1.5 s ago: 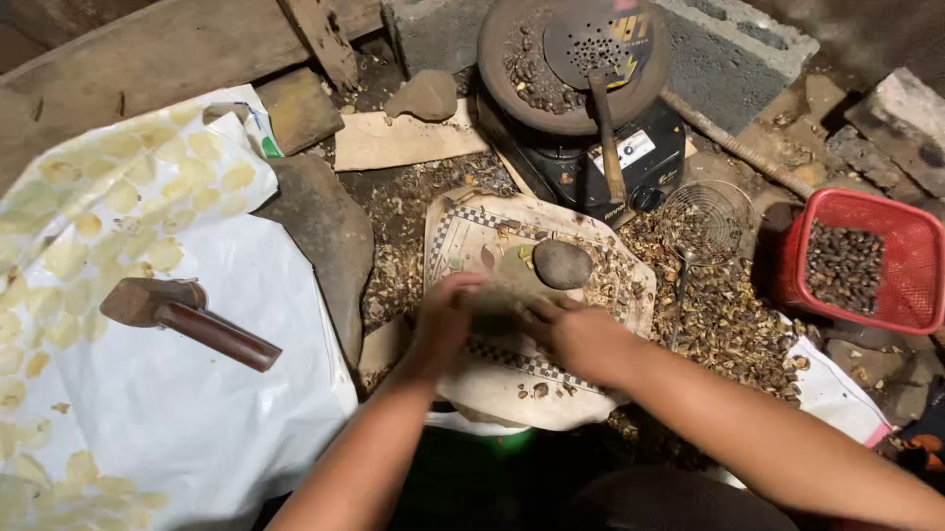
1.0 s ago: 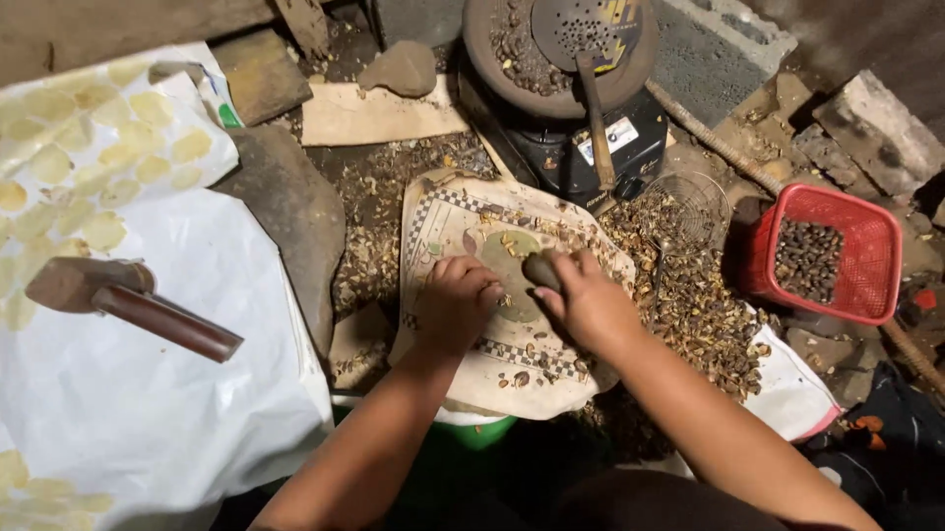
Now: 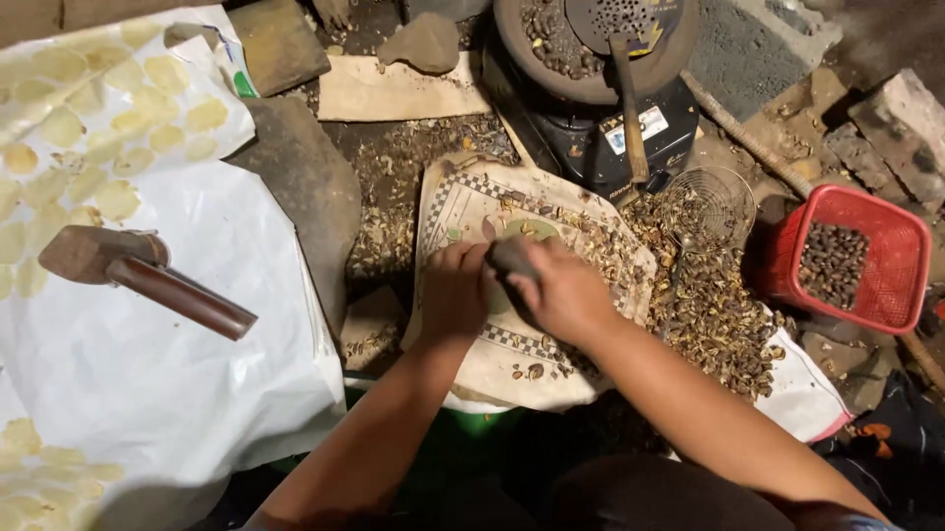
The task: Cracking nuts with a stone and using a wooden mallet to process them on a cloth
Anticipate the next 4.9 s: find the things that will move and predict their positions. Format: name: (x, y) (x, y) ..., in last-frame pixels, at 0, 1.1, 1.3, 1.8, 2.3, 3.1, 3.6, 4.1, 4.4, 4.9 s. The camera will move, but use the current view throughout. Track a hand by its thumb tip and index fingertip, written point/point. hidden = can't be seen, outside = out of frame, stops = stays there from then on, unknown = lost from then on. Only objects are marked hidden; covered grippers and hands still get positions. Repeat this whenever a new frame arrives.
round grey stone: (511, 258) (514, 250) (506, 257) (496, 242) (494, 253) (468, 248) (593, 253) stops
handful of pale nut kernels: hidden hidden hidden hidden hidden hidden (518, 285) (518, 285) (489, 291) (494, 338)
left hand: (498, 269)/(490, 248) (472, 262)/(469, 253) (479, 269)/(474, 274) (465, 262)/(459, 257) (459, 281)/(436, 241) (463, 278)/(446, 240) (463, 278)/(450, 244) (444, 255)/(458, 254) (491, 277)/(491, 270) (456, 312)/(467, 298)
right hand: (515, 281)/(514, 240) (510, 269)/(517, 235) (510, 281)/(511, 246) (500, 260)/(506, 226) (505, 279)/(500, 239) (469, 271)/(475, 244) (549, 276)/(544, 261) (516, 286)/(516, 273) (512, 283)/(519, 283) (533, 270)/(528, 268)

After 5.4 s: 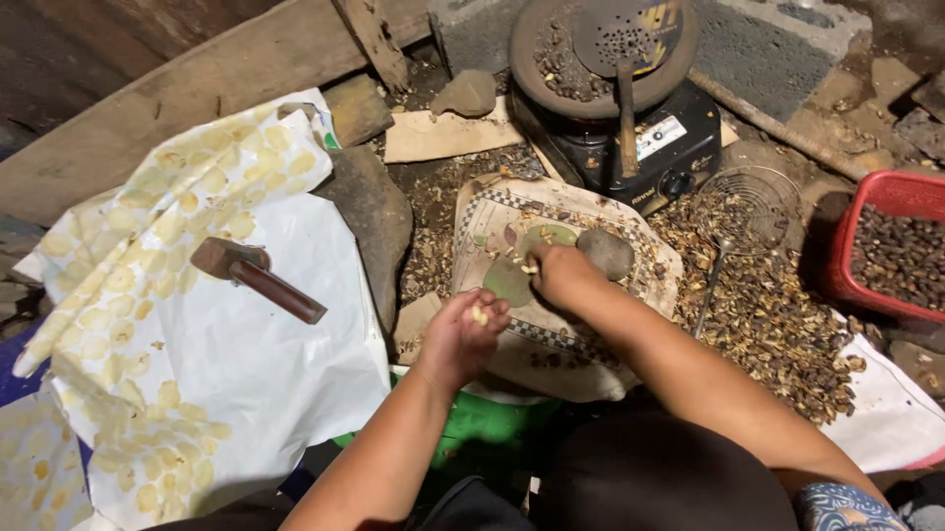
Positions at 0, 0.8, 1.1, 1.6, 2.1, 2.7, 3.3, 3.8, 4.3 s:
mallet with brown wooden handle: (255, 277) (255, 277) (255, 277) (271, 258) (211, 127) (268, 182) (267, 186) (259, 200) (273, 218)
handful of pale nut kernels: (478, 314) (327, 238) outside (121, 239) hidden hidden hidden hidden hidden
left hand: (474, 290)/(483, 298) (383, 200)/(400, 205) (97, 207)/(101, 208) (211, 242)/(208, 231) (266, 219)/(256, 196) (209, 250)/(212, 242) (253, 230)/(246, 221) (210, 255)/(199, 251) (250, 253)/(249, 246)
right hand: (538, 276)/(537, 265) (566, 254)/(572, 238) (453, 252)/(463, 246) (245, 274)/(277, 256) (195, 152)/(206, 150) (246, 196)/(281, 177) (249, 202)/(271, 201) (237, 209)/(268, 206) (250, 231)/(286, 209)

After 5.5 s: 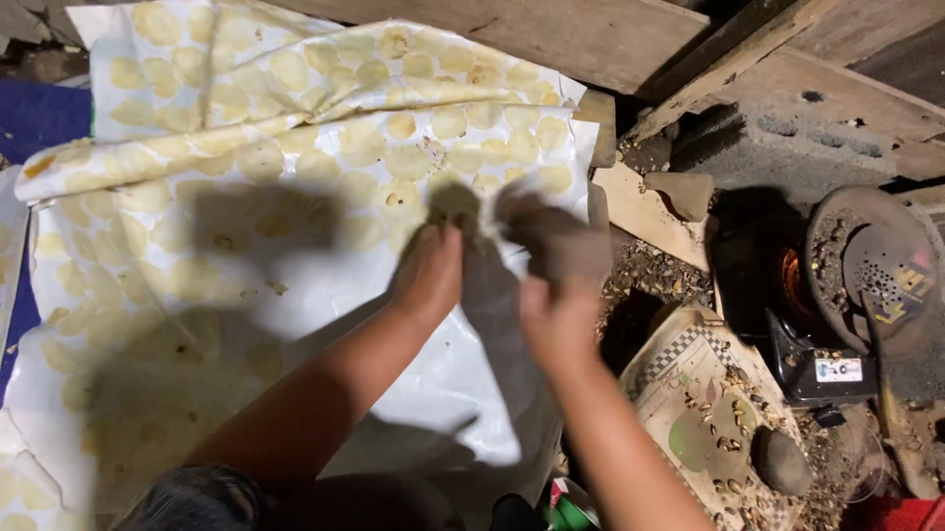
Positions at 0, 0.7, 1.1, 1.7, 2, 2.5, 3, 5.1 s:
mallet with brown wooden handle: (558, 263) (492, 251) (510, 257) (584, 283) (564, 268) (525, 257) (505, 270) (545, 357)
perforated skimmer with wooden handle: (870, 302) (870, 302) (870, 302) (870, 302) (870, 302) (870, 302) (870, 302) (875, 325)
left hand: (452, 258)/(450, 226) (419, 279)/(427, 267) (404, 224)/(394, 200) (478, 260)/(482, 253) (458, 256)/(459, 251) (400, 246)/(375, 205) (404, 248)/(374, 205) (615, 467)/(658, 381)
right hand: (543, 244)/(502, 232) (482, 260)/(511, 250) (497, 267)/(524, 263) (558, 303)/(580, 285) (531, 275)/(533, 283) (501, 273)/(530, 272) (496, 277)/(526, 269) (869, 390)/(861, 377)

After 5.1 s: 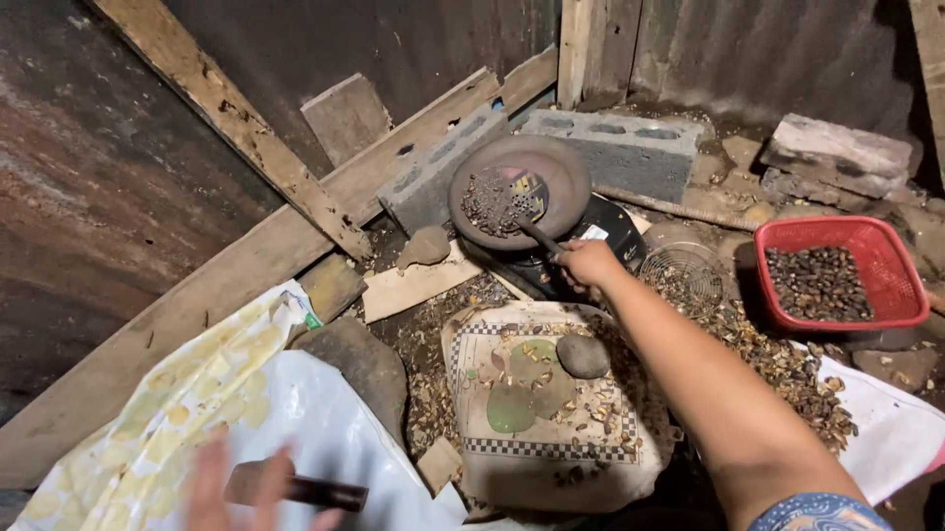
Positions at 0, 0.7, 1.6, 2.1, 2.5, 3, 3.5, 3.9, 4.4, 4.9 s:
perforated skimmer with wooden handle: (523, 223) (543, 190) (537, 210) (526, 213) (547, 196) (520, 214) (519, 221) (539, 231) (540, 249) (510, 234)
left hand: (364, 511)/(317, 442) outside/(400, 510) outside/(407, 499) (379, 530)/(401, 496) outside/(400, 495) outside/(400, 498) outside/(404, 507) outside/(445, 475) (525, 390)/(520, 372) (530, 389)/(513, 367)
right hand: (558, 260)/(555, 254) (611, 252)/(613, 230) (580, 259)/(587, 247) (578, 261)/(583, 251) (595, 252)/(603, 240) (582, 260)/(584, 254) (589, 262)/(592, 254) (604, 274)/(608, 261) (648, 308)/(644, 286) (614, 298)/(616, 277)

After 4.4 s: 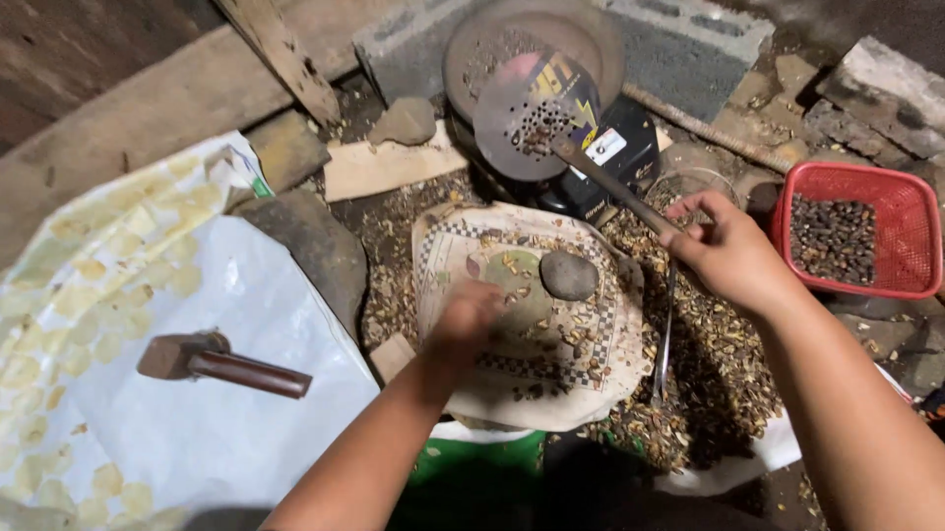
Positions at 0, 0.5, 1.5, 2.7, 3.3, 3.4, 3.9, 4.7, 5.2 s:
round grey stone: (569, 274) (569, 274) (526, 280) (511, 279) (485, 296) (487, 291) (501, 293) (479, 288) (468, 280)
perforated skimmer with wooden handle: (563, 148) (536, 120) (529, 108) stops
left hand: (503, 310)/(501, 291) (509, 311)/(495, 284) (500, 313)/(489, 286) (479, 310)/(477, 307) (486, 313)/(475, 298) (477, 314)/(472, 300) (487, 306)/(481, 301) (461, 315)/(456, 306) (449, 320)/(448, 311)
right hand: (669, 243)/(669, 217) (633, 225)/(641, 200) (531, 296)/(524, 263) (515, 294)/(517, 267) (493, 307)/(490, 273) (494, 302)/(488, 268) (502, 306)/(502, 274) (486, 306)/(478, 274) (469, 294)/(468, 268)

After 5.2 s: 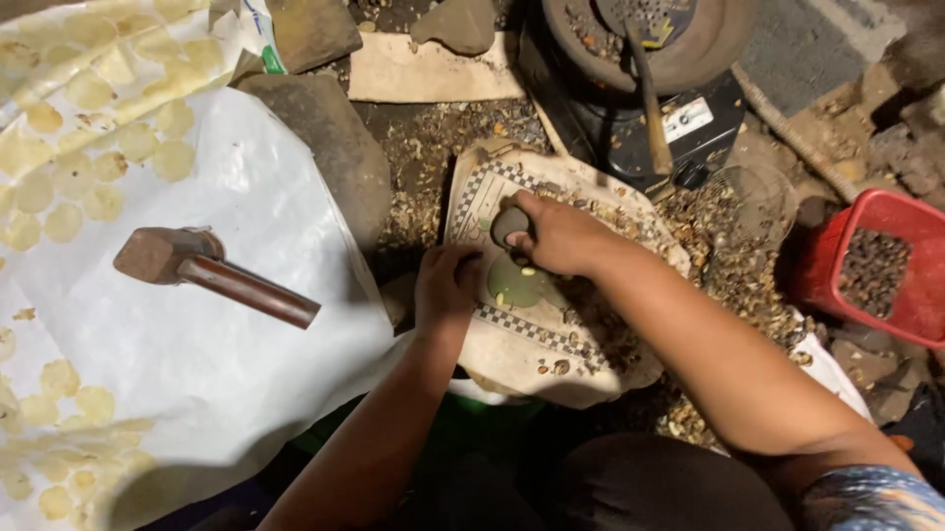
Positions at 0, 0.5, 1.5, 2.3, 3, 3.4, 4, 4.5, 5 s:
round grey stone: (511, 227) (510, 227) (512, 236) (609, 262) stops
perforated skimmer with wooden handle: (636, 40) (636, 40) (636, 40) (636, 40) (936, 57) (939, 275) stops
wire strainer with metal handle: (729, 236) (729, 236) (729, 236) (729, 236) (729, 236) (729, 236) (738, 246) (687, 7) (697, 37)
left hand: (478, 266)/(478, 256) (473, 266)/(472, 242) (500, 281)/(480, 248) (527, 309)/(511, 257) (516, 310)/(515, 263) (507, 311)/(506, 259) (525, 312)/(507, 262) (522, 303)/(503, 263) (521, 305)/(502, 261)
right hand: (516, 245)/(516, 215) (514, 252)/(513, 219) (515, 248)/(527, 221) (671, 229)/(661, 231) (809, 227)/(824, 212) (853, 346)/(792, 350) (729, 319)/(716, 306) (738, 189)/(754, 128) (819, 186)/(815, 134)

